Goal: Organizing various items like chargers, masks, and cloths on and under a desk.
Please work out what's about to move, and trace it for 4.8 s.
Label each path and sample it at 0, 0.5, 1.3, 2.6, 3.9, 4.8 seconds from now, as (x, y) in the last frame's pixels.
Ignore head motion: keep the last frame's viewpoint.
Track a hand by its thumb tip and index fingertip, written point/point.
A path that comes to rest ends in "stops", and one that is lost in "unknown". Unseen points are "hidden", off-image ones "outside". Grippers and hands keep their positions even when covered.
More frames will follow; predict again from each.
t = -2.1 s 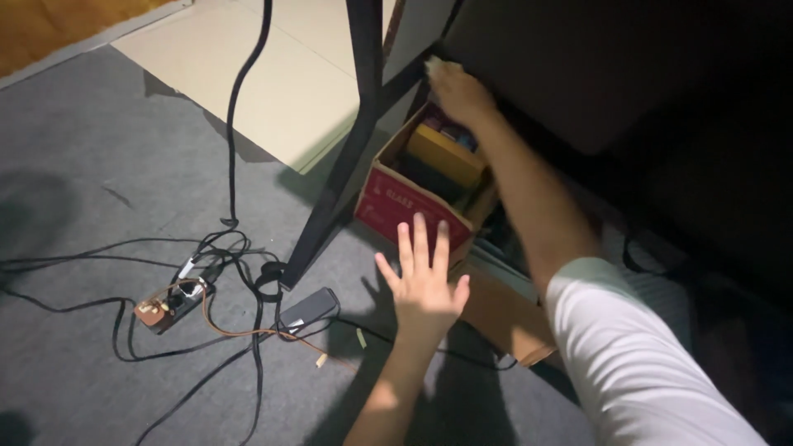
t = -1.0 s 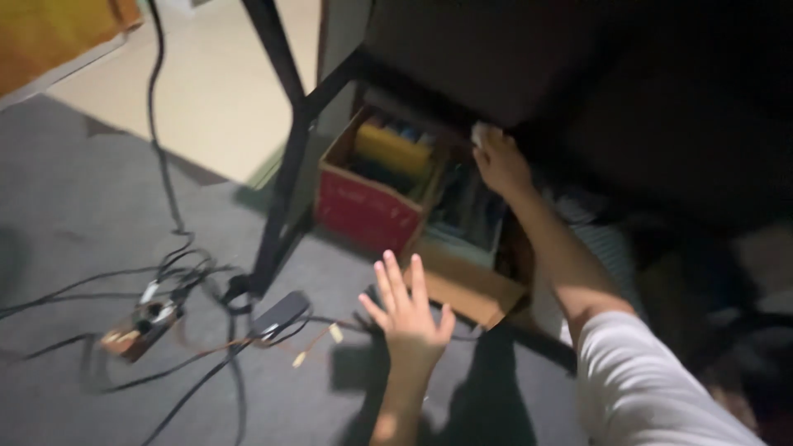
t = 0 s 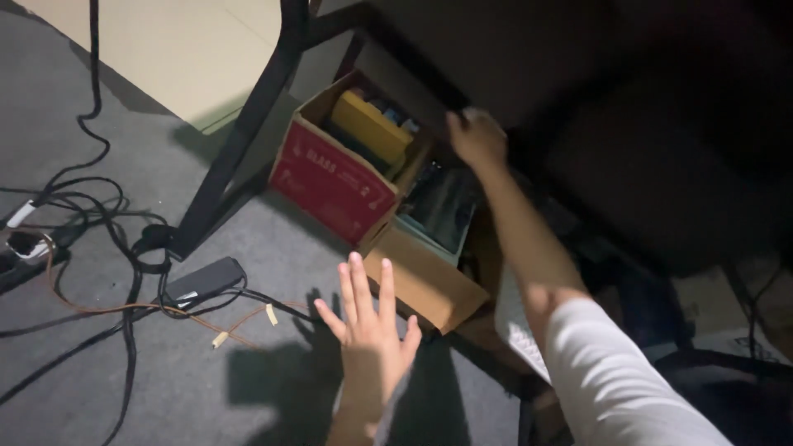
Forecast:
white wet wipe: (472, 115) (518, 178) (527, 237) outside hidden outside
left hand: (414, 319)/(385, 261) (407, 322)/(388, 264) (383, 335)/(375, 276) outside/(355, 439) outside outside
right hand: (453, 113)/(464, 111) (533, 191)/(525, 181) (531, 262)/(531, 260) outside unknown

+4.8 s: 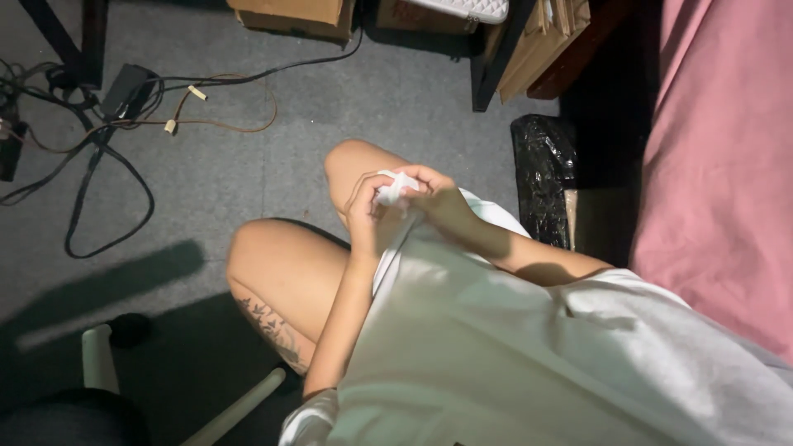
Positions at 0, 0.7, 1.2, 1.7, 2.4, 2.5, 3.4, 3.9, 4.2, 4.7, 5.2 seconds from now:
white wet wipe: (396, 188) (391, 204) (376, 213) (378, 224) (256, 193) (222, 180) outside outside outside outside outside
left hand: (404, 191)/(394, 185) (379, 209)/(369, 186) (361, 208)/(355, 203) (377, 216)/(373, 206) (263, 190)/(262, 181) (227, 183)/(219, 169) (272, 66)/(223, 70) (270, 44)/(222, 53) (286, 43)/(235, 45) (241, 40)/(193, 46) outside
right hand: (402, 190)/(391, 177) (400, 215)/(392, 206) (393, 235)/(380, 214) (380, 233)/(368, 222) (246, 200)/(229, 195) (221, 182)/(200, 175) outside outside outside outside outside

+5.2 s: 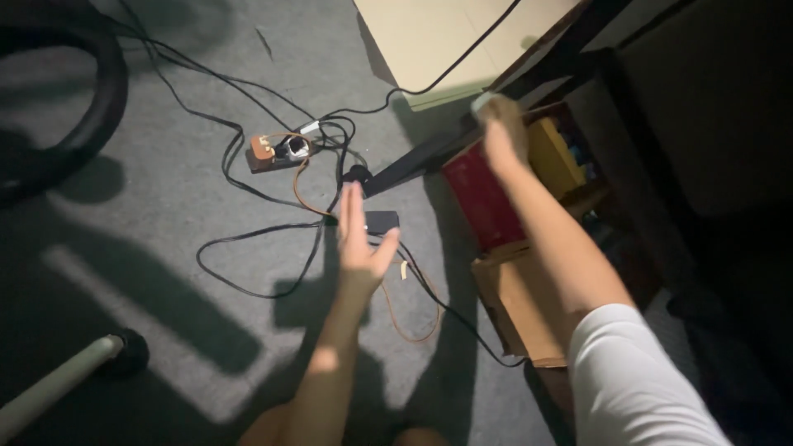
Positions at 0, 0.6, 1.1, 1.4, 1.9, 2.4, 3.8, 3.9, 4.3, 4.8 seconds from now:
white wet wipe: (483, 104) (386, 193) (455, 130) (382, 184) (539, 85) outside (633, 12) (610, 42) (490, 125) (425, 204)
left hand: (395, 237)/(358, 188) (402, 261)/(372, 212) (411, 255)/(378, 209) (417, 254)/(383, 210) (418, 265)/(395, 212) (420, 273)/(408, 217) (426, 278)/(419, 216) (423, 277)/(416, 215) (421, 276)/(408, 219) (426, 270)/(416, 216)
right hand: (491, 111)/(494, 95) (393, 197)/(393, 194) (458, 137)/(455, 139) (385, 196)/(386, 194) (539, 102)/(539, 101) outside (595, 52)/(610, 40) (580, 75)/(593, 58) (486, 134)/(489, 134) (439, 217)/(439, 210)

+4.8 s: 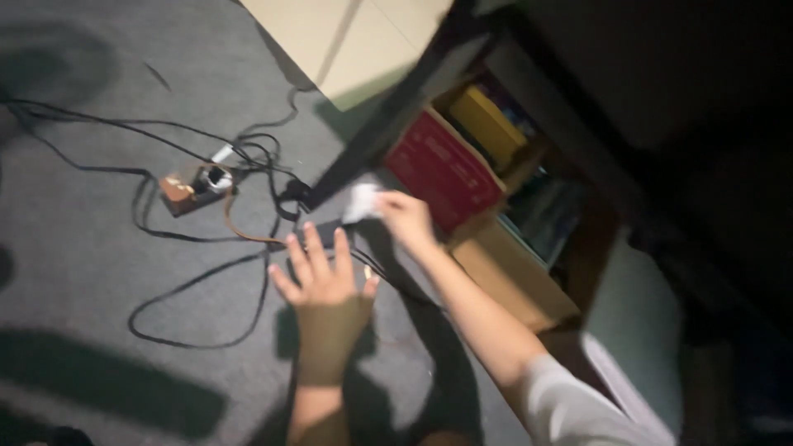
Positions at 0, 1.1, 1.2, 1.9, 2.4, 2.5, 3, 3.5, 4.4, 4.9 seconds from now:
white wet wipe: (362, 201) outside outside outside outside outside (651, 354) (728, 443) (547, 373) (540, 393)
left hand: (377, 278)/(338, 231) outside outside (575, 435)/(600, 421) outside/(567, 436) outside outside outside outside outside
right hand: (381, 206)/(378, 200) outside outside outside outside (792, 418)/outside (654, 358)/(655, 357) (707, 442)/(714, 441) (563, 371)/(562, 365) (557, 384)/(555, 381)

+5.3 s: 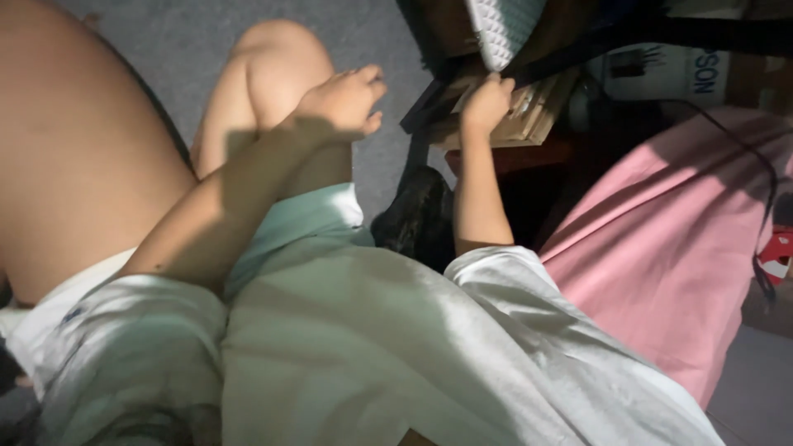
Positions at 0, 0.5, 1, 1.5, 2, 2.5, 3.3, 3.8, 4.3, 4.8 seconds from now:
white wet wipe: (493, 78) (404, 129) (419, 121) (454, 111) (421, 79) (462, 67) (439, 41) (436, 29) (470, 48) (454, 28)
left hand: (377, 119)/(382, 95) (381, 120)/(381, 101) (379, 117)/(377, 97) (382, 119)/(377, 102) (397, 97)/(396, 71) (414, 76)/(428, 7) outside outside (441, 48)/(443, 15) (462, 97)/(478, 72)
right hand: (492, 82)/(491, 80) (420, 119)/(419, 119) (422, 114)/(428, 119) (454, 110)/(452, 111) (440, 85)/(440, 81) (460, 75)/(450, 39) (490, 39)/(484, 39) (548, 33)/(524, 23) (538, 30)/(503, 9) (485, 33)/(467, 18)

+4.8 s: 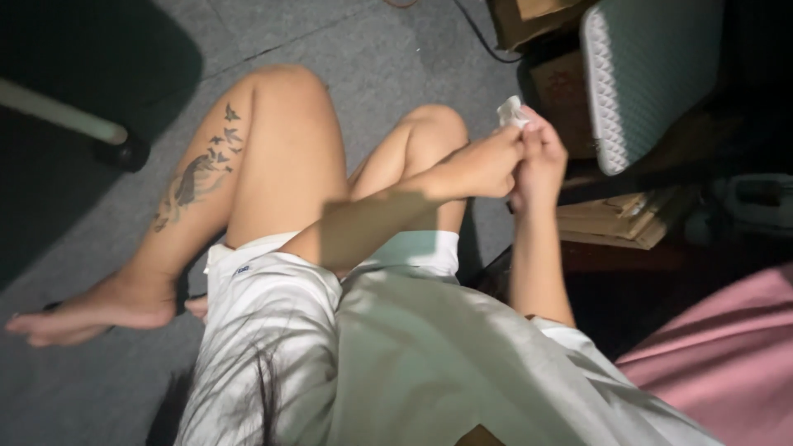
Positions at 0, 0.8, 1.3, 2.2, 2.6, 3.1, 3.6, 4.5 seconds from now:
white wet wipe: (512, 114) (435, 86) (471, 36) (415, 94) (455, 57) (413, 97) (459, 73) (463, 49)
left hand: (508, 168)/(525, 151) (313, 202)/(334, 173) (325, 196)/(333, 165) (325, 179)/(322, 160) (322, 170)/(321, 154) (320, 171)/(320, 157) (324, 167)/(324, 154) (324, 167)/(325, 153)
right hand: (536, 123)/(522, 110) (444, 96)/(438, 76) (464, 41)/(461, 34) (422, 100)/(419, 91) (444, 71)/(440, 67) (419, 102)/(415, 91) (446, 81)/(442, 78) (449, 54)/(447, 53)

